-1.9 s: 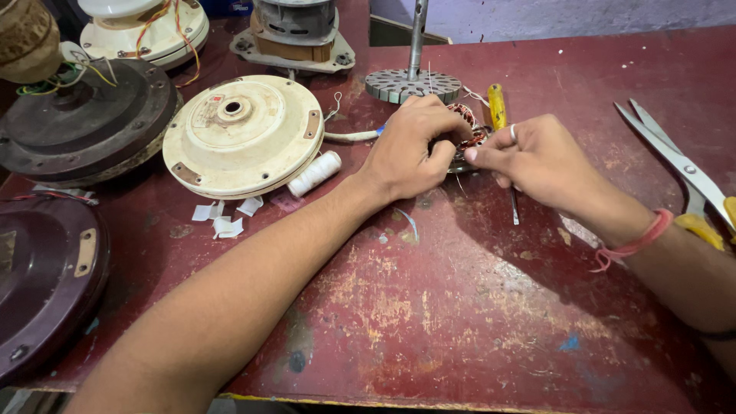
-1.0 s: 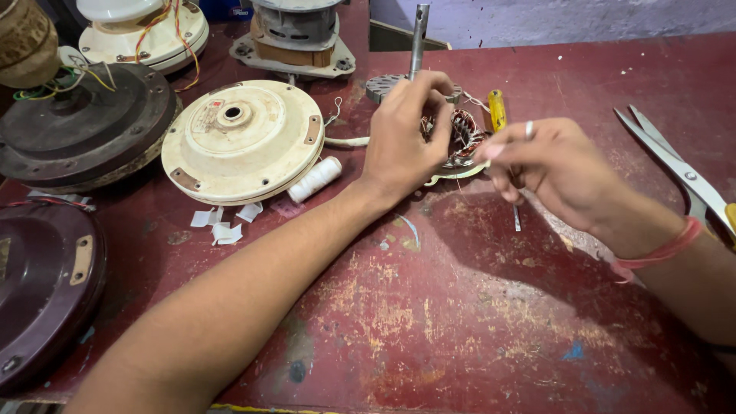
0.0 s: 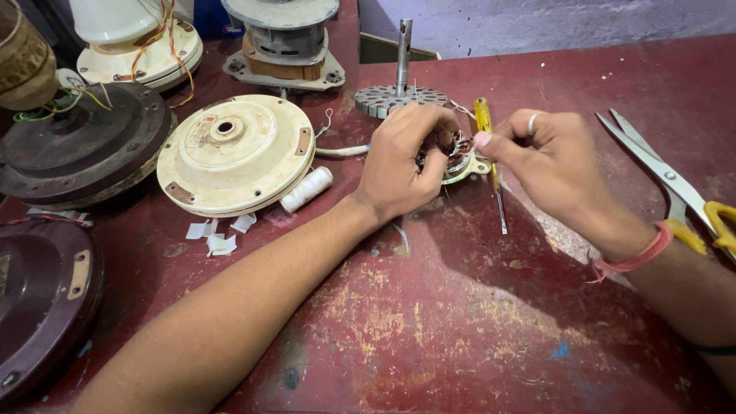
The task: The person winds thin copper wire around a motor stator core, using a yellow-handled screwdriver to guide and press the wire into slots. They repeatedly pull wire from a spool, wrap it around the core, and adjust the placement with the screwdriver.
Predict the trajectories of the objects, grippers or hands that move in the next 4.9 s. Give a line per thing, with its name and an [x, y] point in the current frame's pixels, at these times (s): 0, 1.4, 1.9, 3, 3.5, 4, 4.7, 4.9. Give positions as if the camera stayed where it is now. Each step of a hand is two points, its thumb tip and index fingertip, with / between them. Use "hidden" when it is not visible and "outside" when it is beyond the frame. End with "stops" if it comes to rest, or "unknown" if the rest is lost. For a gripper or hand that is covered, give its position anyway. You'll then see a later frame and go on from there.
long white thread: [465, 147] [508, 140] [504, 154] [459, 180] [458, 185] [459, 185] [451, 194] [444, 212]
left hand: [433, 149]/[448, 127] [450, 164]/[450, 154] [449, 164]/[455, 151] [445, 163]/[454, 151] stops
right hand: [482, 141]/[487, 154] [542, 147]/[576, 178] [534, 99]/[530, 126] [436, 254]/[436, 246] [438, 261]/[430, 252] [424, 252]/[422, 247] [402, 274]/[410, 267] [405, 374]/[445, 347]

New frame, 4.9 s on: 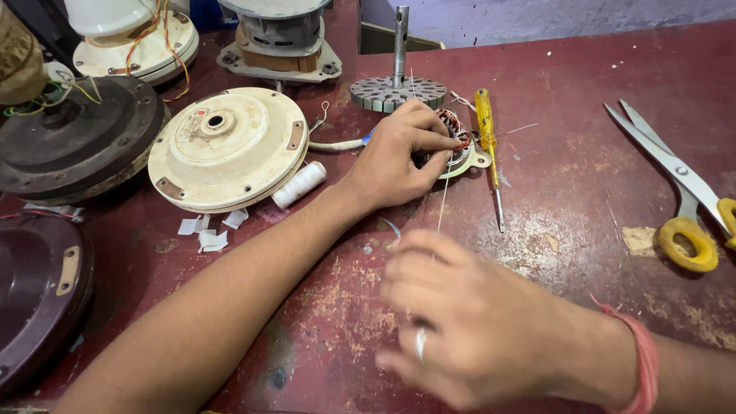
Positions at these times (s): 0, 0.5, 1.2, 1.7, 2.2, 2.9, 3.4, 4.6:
long white thread: [443, 205] [390, 250] stops
right hand: [397, 371]/[439, 343] [475, 132]/[472, 121] [471, 147]/[465, 133] [480, 150]/[461, 139] [478, 146]/[469, 138] [467, 143]/[474, 134] [466, 143]/[476, 133] [467, 141]/[469, 131]

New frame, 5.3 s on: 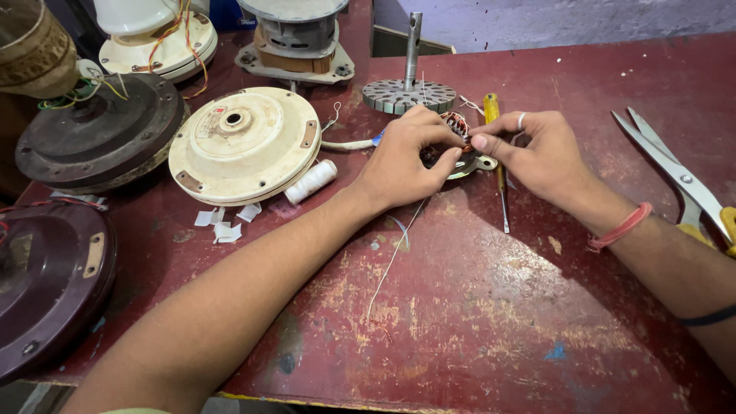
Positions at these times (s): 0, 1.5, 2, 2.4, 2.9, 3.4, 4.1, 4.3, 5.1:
long white thread: [397, 248] [401, 243] [429, 235] [434, 215] [459, 173] [454, 173] [438, 226] [429, 225] [557, 116]
left hand: [455, 153]/[459, 146] [428, 134]/[449, 129] [447, 155]/[454, 146] [451, 158]/[456, 148] [451, 156]/[455, 150] [453, 158]/[456, 151] stops
right hand: [477, 140]/[475, 134] [442, 207]/[421, 202] [460, 223]/[453, 214] [463, 200]/[456, 193] [477, 166]/[479, 177] [441, 200]/[445, 199] [467, 218]/[443, 210] [463, 216]/[447, 212] [716, 57]/[691, 69]

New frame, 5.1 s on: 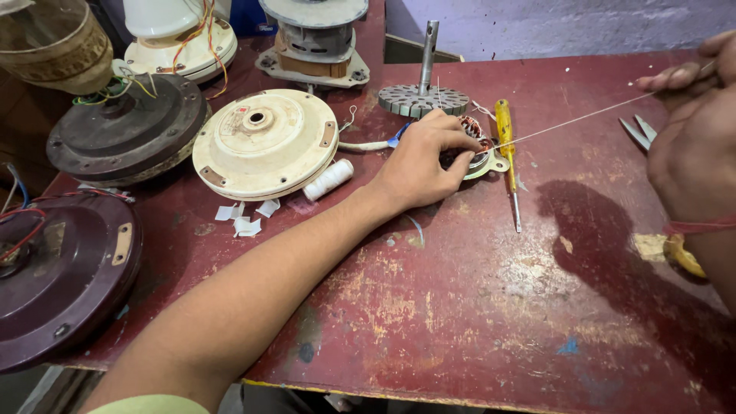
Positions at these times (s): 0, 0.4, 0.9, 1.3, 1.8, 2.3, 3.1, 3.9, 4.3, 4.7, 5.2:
long white thread: [569, 122] [563, 141] [551, 148] [551, 149] [548, 150] [546, 151] [545, 145] [541, 160] [522, 171] hidden hidden
thin copper wire needle: [704, 67] [678, 44] [597, 75] [590, 78] [584, 82] [579, 86] [579, 86] [559, 98] [526, 120] [511, 134] [512, 117]
short white thread scrap: [352, 112] [352, 112] [353, 105] [354, 100] [355, 94] [374, 106] [382, 125] [405, 126] hidden hidden hidden
left hand: [467, 156]/[475, 149] [466, 156]/[477, 150] [381, 86]/[382, 80] [346, 114]/[338, 106] [353, 83]/[357, 96] [380, 95]/[383, 94] [382, 113]/[384, 108] [421, 98]/[418, 98] [495, 124]/[501, 103] [509, 128]/[508, 134] [505, 118]/[508, 128]
right hand: [726, 68]/[701, 79] [661, 54]/[635, 81] [583, 84]/[571, 105] [574, 88]/[561, 108] [570, 92]/[558, 111] [565, 96]/[554, 113] [564, 97]/[553, 114] [540, 114]/[537, 122] [517, 139]/[509, 145] [502, 156]/[495, 156] [524, 128]/[523, 104]

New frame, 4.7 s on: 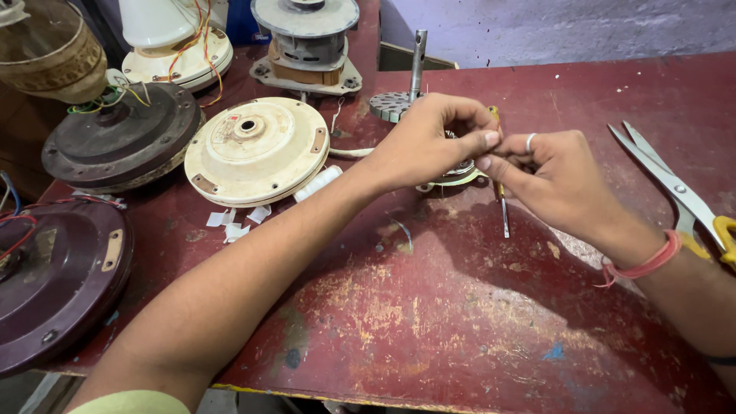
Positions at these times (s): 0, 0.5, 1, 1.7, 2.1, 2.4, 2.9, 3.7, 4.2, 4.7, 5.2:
long white thread: hidden hidden hidden [473, 173] [458, 171] [461, 169] hidden hidden [461, 189] stops
thin copper wire needle: [497, 140] [497, 124] [497, 131] [500, 129] [499, 140] [493, 125] [495, 136] [497, 137] [498, 128] [496, 139] [503, 127]
right hand: [489, 161]/[482, 162] [508, 135]/[507, 111] [508, 131]/[506, 122] [513, 134]/[504, 126] [516, 139]/[502, 138] [518, 130]/[510, 119] [507, 134]/[513, 126] [518, 138]/[512, 132] [516, 130]/[510, 121] [507, 136]/[511, 132] [508, 122]/[516, 124]

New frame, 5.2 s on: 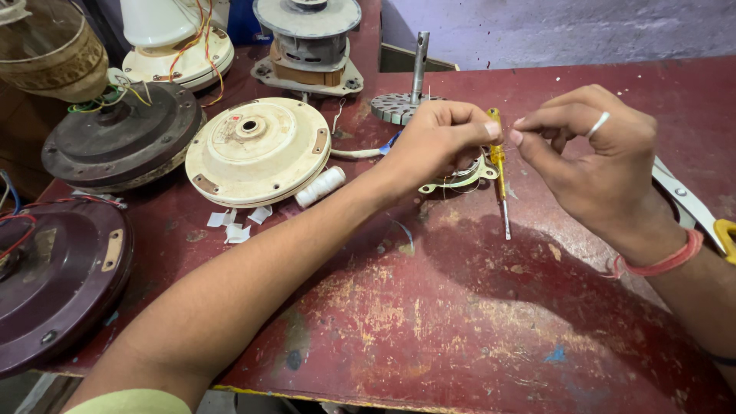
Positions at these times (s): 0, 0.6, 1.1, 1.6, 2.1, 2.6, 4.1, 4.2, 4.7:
long white thread: [460, 187] [458, 188] hidden hidden hidden hidden [447, 173] stops
thin copper wire needle: [506, 130] [500, 136] [502, 142] [496, 139] [497, 139] [501, 142] [495, 135] [498, 139] [490, 149]
left hand: [496, 126]/[500, 140] [493, 135]/[488, 152] [493, 144]/[483, 153] [495, 137]/[489, 151] [477, 143]/[490, 146] [491, 143]/[483, 154] [478, 132]/[475, 141] [480, 138]/[480, 146] [477, 129]/[478, 140]
right hand: [511, 125]/[519, 128] [514, 138]/[511, 126] [515, 135]/[507, 141] [510, 154]/[501, 129] [510, 142]/[501, 122] [511, 143]/[502, 118] [510, 141]/[513, 122] [516, 131]/[531, 115] [514, 151]/[543, 129]

